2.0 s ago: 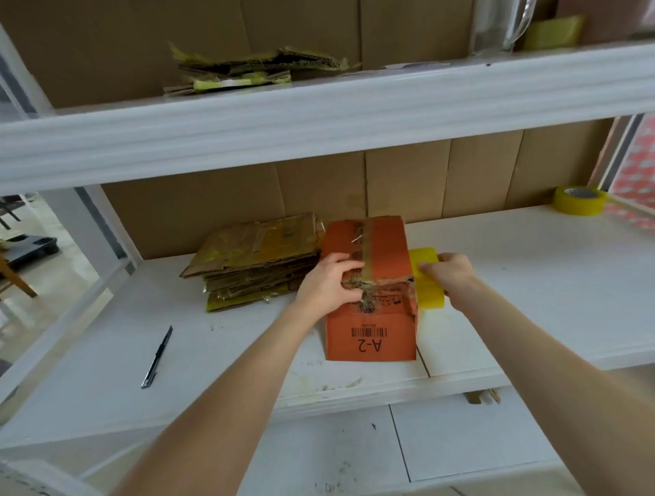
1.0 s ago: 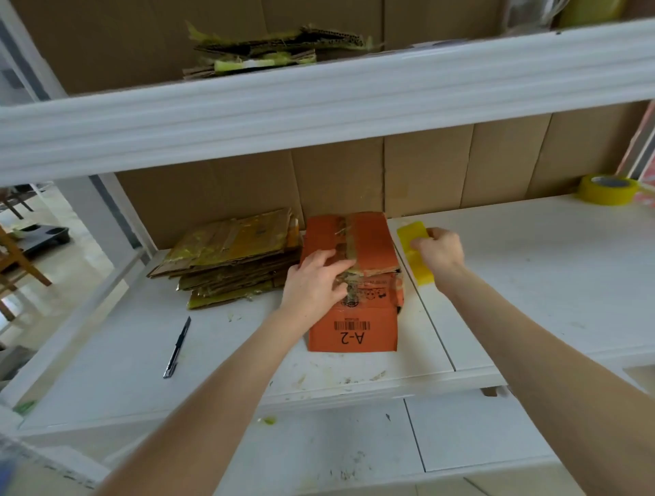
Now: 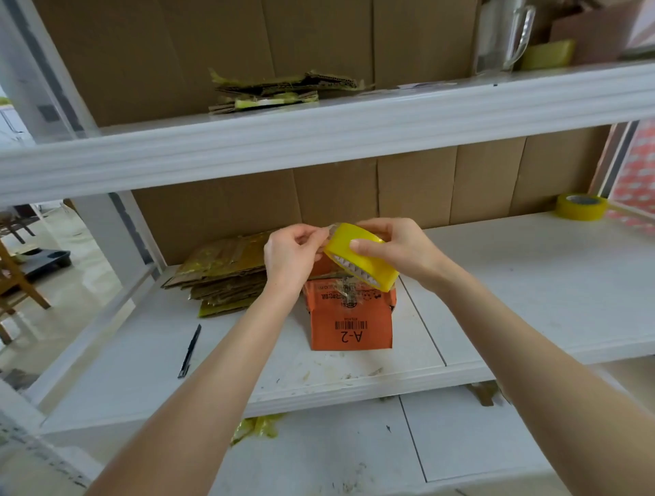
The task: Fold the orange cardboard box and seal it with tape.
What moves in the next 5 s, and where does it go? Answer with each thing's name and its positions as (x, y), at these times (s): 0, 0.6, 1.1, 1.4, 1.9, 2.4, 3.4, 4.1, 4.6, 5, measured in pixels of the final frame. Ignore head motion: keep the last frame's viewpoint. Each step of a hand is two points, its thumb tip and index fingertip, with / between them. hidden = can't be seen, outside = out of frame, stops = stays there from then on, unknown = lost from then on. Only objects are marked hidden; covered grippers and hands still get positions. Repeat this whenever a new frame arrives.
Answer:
orange cardboard box: (350, 297) (350, 297) (350, 297) (350, 297) (350, 297) (350, 297) (350, 297) (350, 297) (326, 272) (358, 267)
yellow tape roll: (360, 257) (379, 300) (400, 321) (413, 321) (436, 314) (430, 282) (405, 284) (390, 288) (398, 296) (420, 304)
slim metal utility knife: (189, 352) (189, 352) (189, 352) (189, 352) (189, 352) (189, 352) (189, 352) (190, 343) (321, 269) (380, 264)
left hand: (325, 227)/(328, 232) (286, 263)/(290, 266) (277, 273)/(282, 275) (274, 275)/(278, 277) (272, 272)/(277, 272) (287, 275)/(292, 275) (303, 273)/(306, 257) (198, 347)/(188, 343) (310, 282)/(311, 278) (370, 267)/(370, 260)
right hand: (347, 244)/(347, 234) (349, 288)/(370, 292) (387, 310)/(392, 319) (396, 305)/(401, 313) (413, 285)/(409, 280) (417, 263)/(414, 263) (384, 262)/(389, 261) (368, 264)/(374, 266) (384, 272)/(385, 270) (406, 288)/(406, 275)

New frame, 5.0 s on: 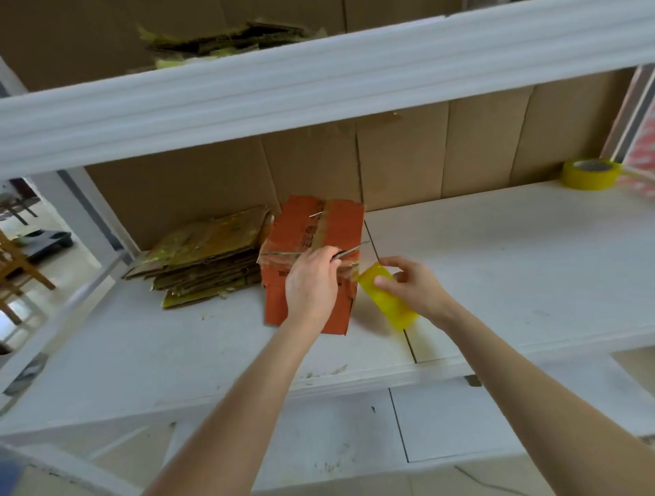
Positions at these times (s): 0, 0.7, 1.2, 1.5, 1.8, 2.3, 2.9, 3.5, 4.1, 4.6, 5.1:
orange cardboard box: (312, 259) (311, 265) (305, 271) (304, 274) (304, 274) (309, 276) (304, 270) (303, 278) (293, 267) stops
yellow tape roll: (389, 297) (408, 278) (418, 303) (413, 305) (409, 306) (406, 309) (417, 307) (403, 312) (383, 289) (392, 288) (417, 294)
slim metal utility knife: (342, 254) (325, 260) (318, 267) (348, 277) (357, 287) (352, 292) hidden hidden (210, 279) (193, 336) (193, 336)
left hand: (332, 256)/(334, 248) (315, 262)/(319, 256) (312, 271)/(316, 266) (337, 287)/(342, 261) (341, 305)/(361, 281) (335, 309)/(351, 303) (331, 305)/(347, 289) (333, 306)/(345, 301) (202, 295)/(205, 289) (246, 266)/(248, 257) (389, 256)/(381, 252)
right hand: (373, 280)/(375, 263) (381, 254)/(385, 243) (386, 280)/(379, 275) (384, 272)/(381, 280) (389, 273)/(381, 277) (391, 274)/(379, 280) (398, 271)/(390, 274) (386, 273)/(379, 281) (373, 250)/(370, 255) (389, 251)/(381, 254) (409, 254)/(406, 258)

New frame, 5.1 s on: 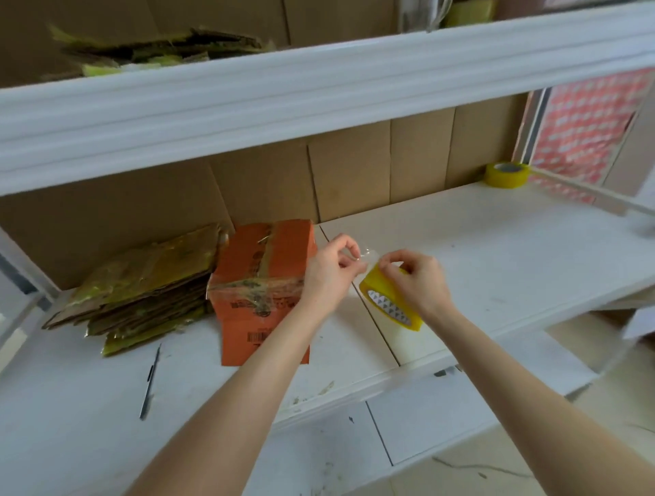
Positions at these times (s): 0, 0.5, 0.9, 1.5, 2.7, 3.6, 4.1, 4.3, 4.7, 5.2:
orange cardboard box: (263, 286) (263, 286) (263, 286) (263, 286) (284, 304) (299, 320) (297, 322) stops
yellow tape roll: (391, 298) (388, 293) (385, 282) (383, 286) (396, 312) stops
left hand: (364, 264)/(358, 261) (373, 268)/(374, 268) (369, 260)/(367, 267) (367, 271)/(364, 276) (269, 300)/(231, 278) (278, 311)/(248, 313) (257, 336)/(240, 310) (248, 339)/(238, 314) (249, 340)/(237, 317) (246, 317)/(241, 308)
right hand: (383, 260)/(380, 265) (381, 266)/(378, 261) (375, 266)/(376, 255) (374, 275)/(372, 257) (282, 304)/(322, 278) (298, 305)/(334, 284) (334, 316)/(333, 287) (347, 318)/(336, 290) (343, 327)/(336, 304) (326, 301)/(338, 294)

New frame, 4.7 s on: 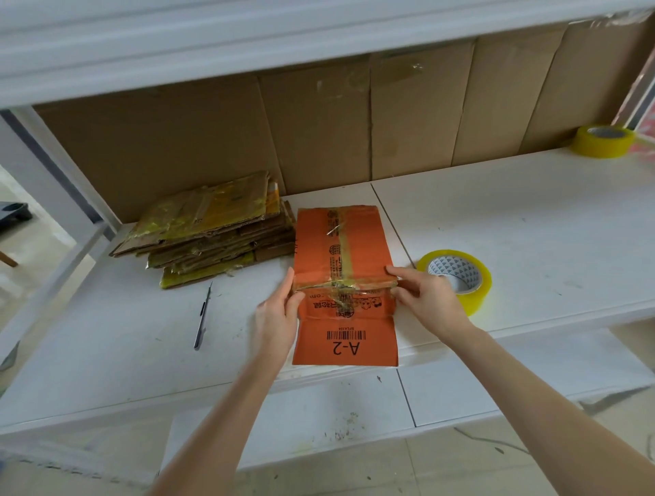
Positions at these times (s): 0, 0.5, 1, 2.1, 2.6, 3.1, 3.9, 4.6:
orange cardboard box: (344, 284) (343, 283) (353, 279) (311, 294) (335, 217) (368, 258) (353, 263) (353, 263)
yellow tape roll: (453, 282) (453, 282) (480, 265) (493, 265) (493, 265) (493, 265) (484, 260) (451, 221)
left hand: (296, 291)/(285, 267) (295, 268)/(289, 259) (313, 251)/(309, 234) (332, 333)/(324, 340) (363, 251)/(323, 220) (337, 254)/(329, 228) (350, 271)/(360, 248) (380, 194)/(381, 203)
right hand: (394, 291)/(388, 267) (379, 261)/(391, 256) (451, 268)/(442, 248) (339, 254)/(341, 236) (395, 199)/(396, 188) (398, 244)/(408, 227) (467, 273)/(460, 261) (410, 213)/(418, 214)

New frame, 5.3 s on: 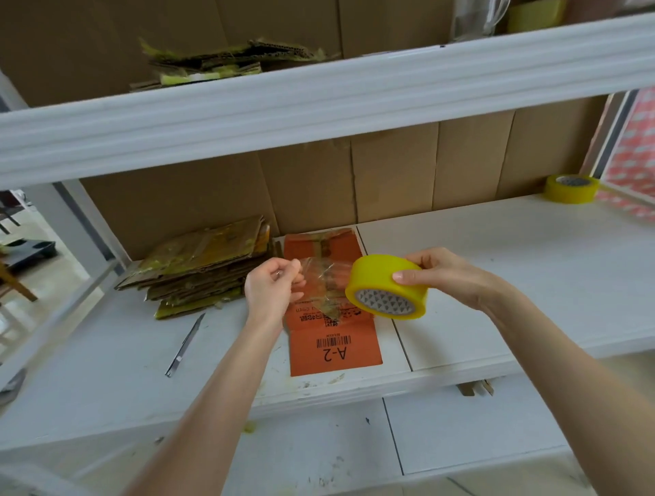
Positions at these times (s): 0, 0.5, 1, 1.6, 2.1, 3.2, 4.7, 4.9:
orange cardboard box: (330, 299) (330, 299) (330, 299) (330, 299) (330, 299) (319, 293) (314, 292) (320, 295)
yellow tape roll: (387, 287) (411, 295) (403, 302) (388, 293) (374, 291) (402, 287) (376, 301) (395, 301)
slim metal utility knife: (185, 346) (185, 346) (185, 346) (185, 346) (185, 346) (185, 346) (354, 278) (353, 284)
left hand: (290, 261)/(295, 265) (270, 285)/(276, 288) (261, 297)/(266, 301) (266, 301)/(269, 305) (263, 301)/(258, 285) (305, 311)/(330, 281) (348, 287)/(347, 284) (344, 292)/(342, 292)
right hand: (387, 279)/(389, 285) (390, 286)/(398, 280) (385, 286)/(386, 275) (377, 279)/(380, 272) (364, 277)/(365, 272) (390, 279)/(400, 274) (364, 301)/(369, 281) (374, 309)/(379, 285)

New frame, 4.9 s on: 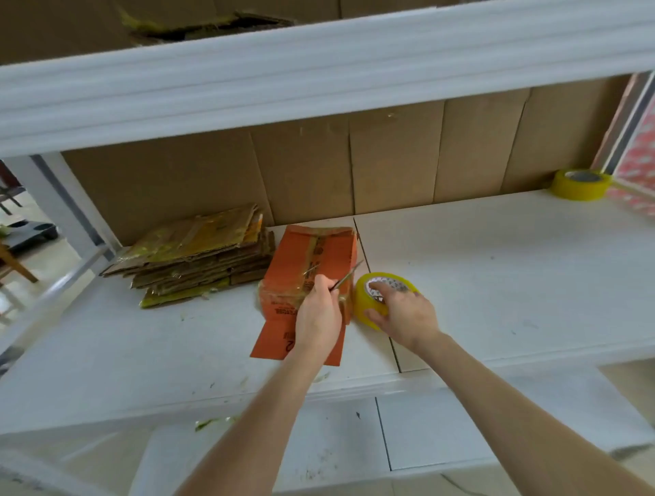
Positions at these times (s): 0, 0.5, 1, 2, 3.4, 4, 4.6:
yellow tape roll: (385, 300) (418, 295) (418, 299) (421, 304) (389, 284) (397, 291) (405, 287)
slim metal utility knife: (342, 279) (342, 279) (337, 279) (359, 304) (218, 298) (193, 332) (193, 332)
left hand: (333, 288)/(332, 287) (332, 284)/(332, 284) (325, 285)/(328, 286) (349, 315)/(351, 308) (213, 308)/(213, 304) (378, 258)/(370, 245) (389, 265)/(393, 265)
right hand: (365, 306)/(371, 280) (387, 286)/(382, 274) (394, 291)/(391, 278) (389, 278)/(394, 282) (387, 251)/(384, 252) (392, 256)/(390, 257) (401, 264)/(405, 247)

